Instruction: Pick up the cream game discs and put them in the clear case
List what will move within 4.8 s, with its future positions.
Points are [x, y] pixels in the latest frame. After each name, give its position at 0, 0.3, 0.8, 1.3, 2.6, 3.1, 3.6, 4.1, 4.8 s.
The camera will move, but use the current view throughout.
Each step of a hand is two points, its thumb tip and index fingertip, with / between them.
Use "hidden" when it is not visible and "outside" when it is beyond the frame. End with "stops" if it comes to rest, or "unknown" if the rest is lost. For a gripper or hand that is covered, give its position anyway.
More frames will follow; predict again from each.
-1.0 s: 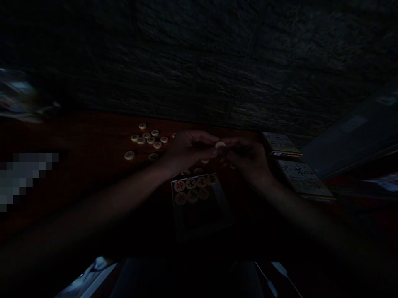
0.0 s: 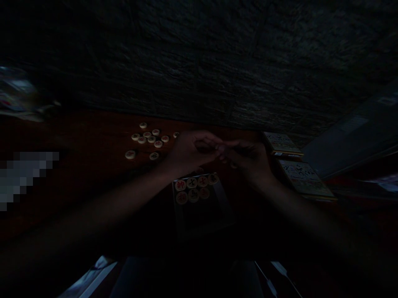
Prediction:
cream game disc with red character: [221, 148] [222, 148] [220, 144] [221, 147] [222, 148] [219, 146] [221, 149] [217, 155] [205, 193]
left hand: [226, 154]/[225, 145] [226, 151]/[225, 144] [223, 142]/[221, 138] [223, 143]/[221, 142] [225, 147]/[228, 148] [221, 145]/[223, 141] [224, 145]/[222, 145] [216, 138]/[213, 140] [211, 145]/[211, 148]
right hand: [218, 148]/[219, 149] [219, 144]/[218, 149] [218, 152]/[218, 142] [217, 155]/[218, 145] [216, 155]/[218, 145] [220, 146]/[218, 143] [217, 156]/[216, 145] [218, 166]/[215, 156] [217, 202]/[203, 204]

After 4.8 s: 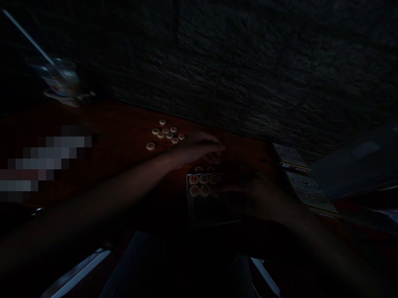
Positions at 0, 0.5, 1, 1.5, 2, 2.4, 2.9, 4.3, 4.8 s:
left hand: [225, 148]/[225, 150] [226, 147]/[227, 150] [213, 128]/[215, 134] [184, 75]/[196, 78] [209, 101]/[213, 110] [186, 119]/[191, 124] [195, 138]/[191, 144] [164, 110]/[169, 111] [184, 129]/[186, 128]
right hand: [225, 199]/[213, 199] [222, 195]/[211, 194] [232, 176]/[226, 174] [237, 156]/[230, 150] [240, 155]/[233, 153] [228, 146]/[221, 145] [225, 148]/[216, 145] [241, 141]/[236, 146] [235, 141]/[232, 149]

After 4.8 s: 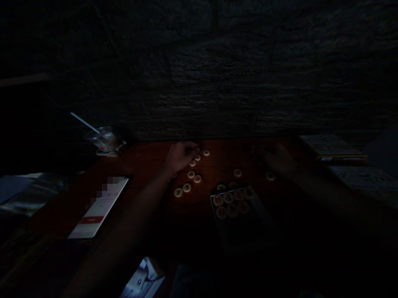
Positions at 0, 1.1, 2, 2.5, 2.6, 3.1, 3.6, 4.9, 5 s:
cream game disc with black character: [206, 153] [237, 144] [243, 160] [245, 160] [244, 160] [242, 159] [244, 161] stops
left hand: [198, 150]/[200, 148] [240, 144]/[237, 140] [247, 157]/[245, 152] [246, 157]/[244, 153] [246, 158]/[244, 153] [249, 164]/[245, 154] [250, 164]/[248, 156] [248, 157]/[245, 154] [248, 156]/[245, 155]
right hand: [252, 148]/[251, 156] [241, 146]/[235, 149] [243, 155]/[240, 161] [240, 166]/[242, 160] [240, 165]/[242, 159] [242, 156]/[239, 162] [243, 156]/[243, 164] [242, 156]/[239, 161] [241, 157]/[239, 161]

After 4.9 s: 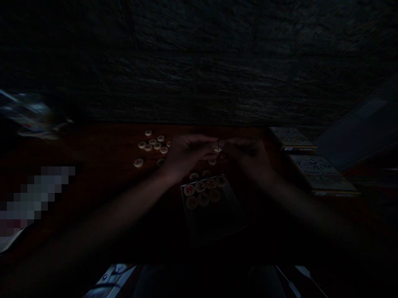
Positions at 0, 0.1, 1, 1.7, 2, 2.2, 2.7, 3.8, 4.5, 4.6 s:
left hand: [223, 143]/[220, 140] [223, 142]/[221, 141] [224, 153]/[223, 140] [223, 145]/[217, 141] [218, 137]/[217, 138] [219, 139]/[217, 136] [218, 143]/[216, 134] [220, 143]/[223, 143] [226, 153]/[225, 145] [226, 151]/[224, 144]
right hand: [217, 142]/[214, 148] [216, 143]/[214, 148] [216, 146]/[218, 147] [216, 142]/[211, 147] [214, 147]/[213, 143] [215, 147]/[216, 142] [219, 144]/[218, 137] [217, 152]/[213, 141] [214, 147]/[219, 150] [215, 145]/[218, 150]

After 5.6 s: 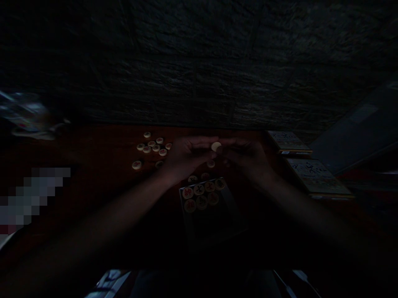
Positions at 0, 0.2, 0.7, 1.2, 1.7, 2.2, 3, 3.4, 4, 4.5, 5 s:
left hand: [222, 155]/[220, 139] [222, 153]/[220, 139] [224, 148]/[222, 143] [225, 157]/[224, 143] [222, 145]/[221, 138] [223, 147]/[223, 140] [225, 148]/[224, 139] [224, 146]/[222, 138] [218, 142]/[219, 142] stops

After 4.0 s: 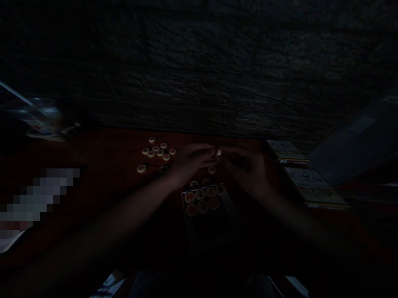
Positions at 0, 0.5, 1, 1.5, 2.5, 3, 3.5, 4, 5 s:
cream game disc with black character: [218, 153] [219, 152] [218, 154] [218, 155] [228, 192] [224, 200] stops
left hand: [219, 150]/[220, 150] [220, 150]/[222, 146] [219, 152]/[220, 144] [219, 153]/[220, 146] [217, 159]/[221, 164] [219, 161]/[222, 166] [220, 162]/[223, 166] [220, 163]/[224, 167] [199, 132]/[205, 135]
right hand: [219, 158]/[217, 150] [218, 159]/[216, 147] [218, 160]/[215, 149] [217, 161]/[215, 151] [238, 199]/[227, 191] [235, 207]/[224, 201] [232, 207]/[221, 204] [235, 210]/[221, 213] [237, 185]/[229, 188]

